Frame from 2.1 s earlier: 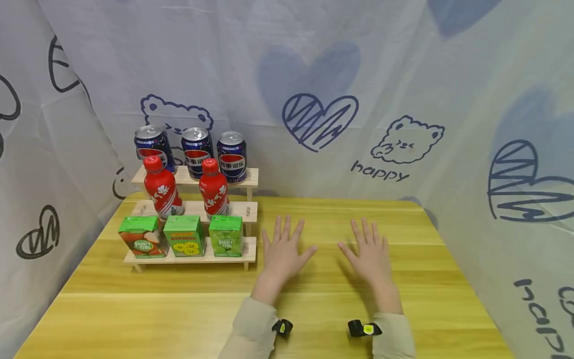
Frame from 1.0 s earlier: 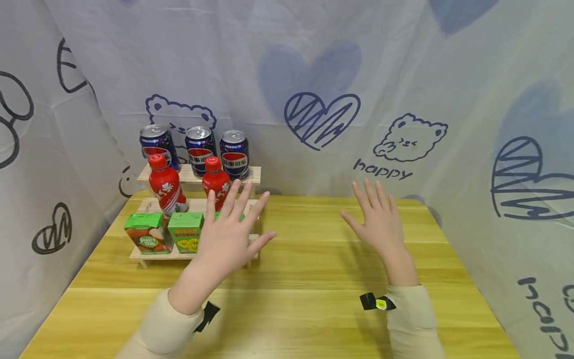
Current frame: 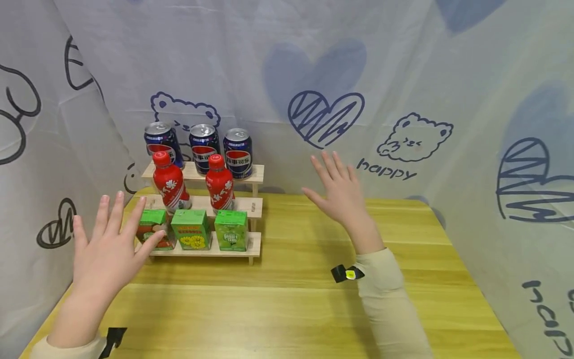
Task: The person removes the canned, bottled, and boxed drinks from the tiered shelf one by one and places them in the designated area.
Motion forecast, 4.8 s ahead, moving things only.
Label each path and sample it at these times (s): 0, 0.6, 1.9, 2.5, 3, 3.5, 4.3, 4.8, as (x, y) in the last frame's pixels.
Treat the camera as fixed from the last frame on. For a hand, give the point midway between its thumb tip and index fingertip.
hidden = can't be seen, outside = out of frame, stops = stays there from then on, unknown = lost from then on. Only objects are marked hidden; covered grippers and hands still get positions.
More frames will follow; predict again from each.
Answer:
blue Pepsi can: (238, 154) (238, 154) (238, 154) (238, 154) (238, 154) (238, 153) (242, 155) (260, 155)
left hand: (159, 212) (141, 228) (151, 257) stops
right hand: (305, 173) (280, 160) unknown

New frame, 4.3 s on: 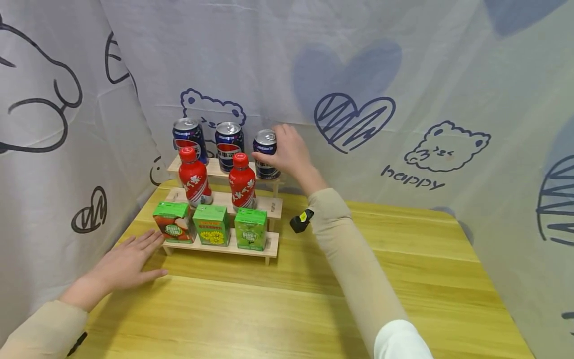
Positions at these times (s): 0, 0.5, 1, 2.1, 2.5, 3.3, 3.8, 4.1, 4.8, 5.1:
blue Pepsi can: (265, 155) (283, 156) (311, 165) (359, 194) (376, 204) (409, 217) (414, 222) stops
right hand: (263, 145) (280, 148) (307, 157) (354, 186) (370, 195) (401, 208) (407, 213) (410, 212) (414, 209) (415, 206)

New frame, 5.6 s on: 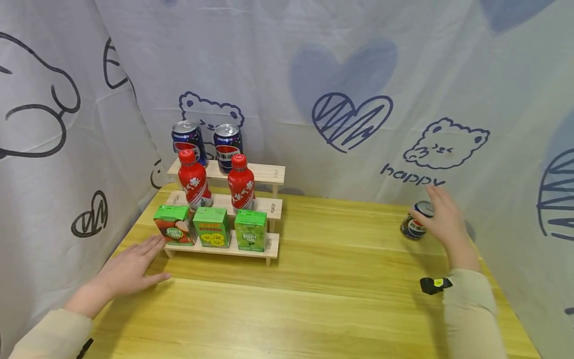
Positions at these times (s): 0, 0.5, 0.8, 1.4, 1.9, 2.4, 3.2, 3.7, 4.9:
blue Pepsi can: (228, 148) (228, 148) (228, 148) (228, 148) (228, 148) (228, 148) (228, 148) (228, 149) (245, 149)
right hand: (409, 195) (382, 181) (362, 172) (319, 154) (290, 142) (263, 136) (230, 138) (223, 141) (241, 142)

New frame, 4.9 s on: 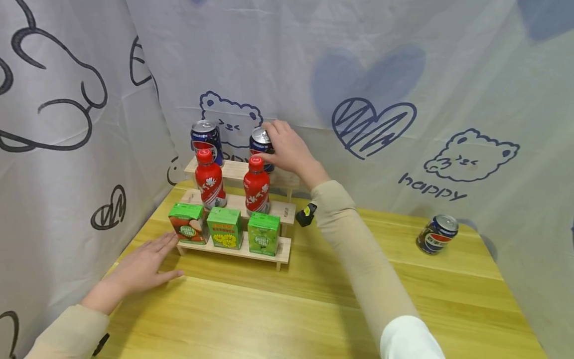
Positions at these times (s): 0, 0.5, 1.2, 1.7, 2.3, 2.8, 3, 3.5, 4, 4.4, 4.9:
blue Pepsi can: (262, 151) (283, 154) (307, 170) (333, 187) (356, 205) (373, 215) (378, 217) (388, 222) (395, 226) (401, 227) (404, 226)
right hand: (258, 144) (278, 146) (302, 165) (326, 182) (348, 198) (363, 207) (369, 210) (381, 214) (389, 217) (394, 217) (397, 215)

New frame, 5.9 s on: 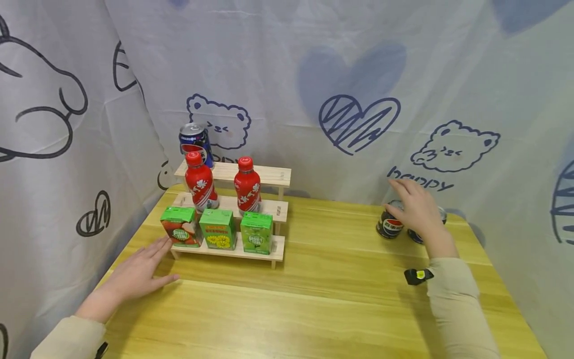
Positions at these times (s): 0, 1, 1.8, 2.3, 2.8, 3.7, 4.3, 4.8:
right hand: (381, 193) (340, 161) (287, 139) (250, 131) (219, 123) (192, 127) (191, 136) (192, 138)

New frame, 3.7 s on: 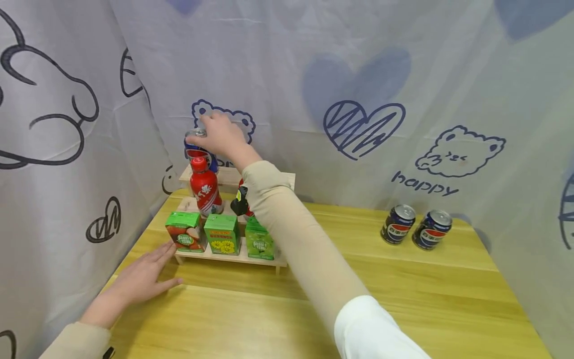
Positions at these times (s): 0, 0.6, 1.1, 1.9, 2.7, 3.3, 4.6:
blue Pepsi can: (200, 150) (199, 151) (199, 151) (209, 147) (232, 140) (258, 144) (332, 183)
right hand: (197, 132) (196, 141) (197, 143) (205, 137) (228, 133) (252, 138) (326, 175)

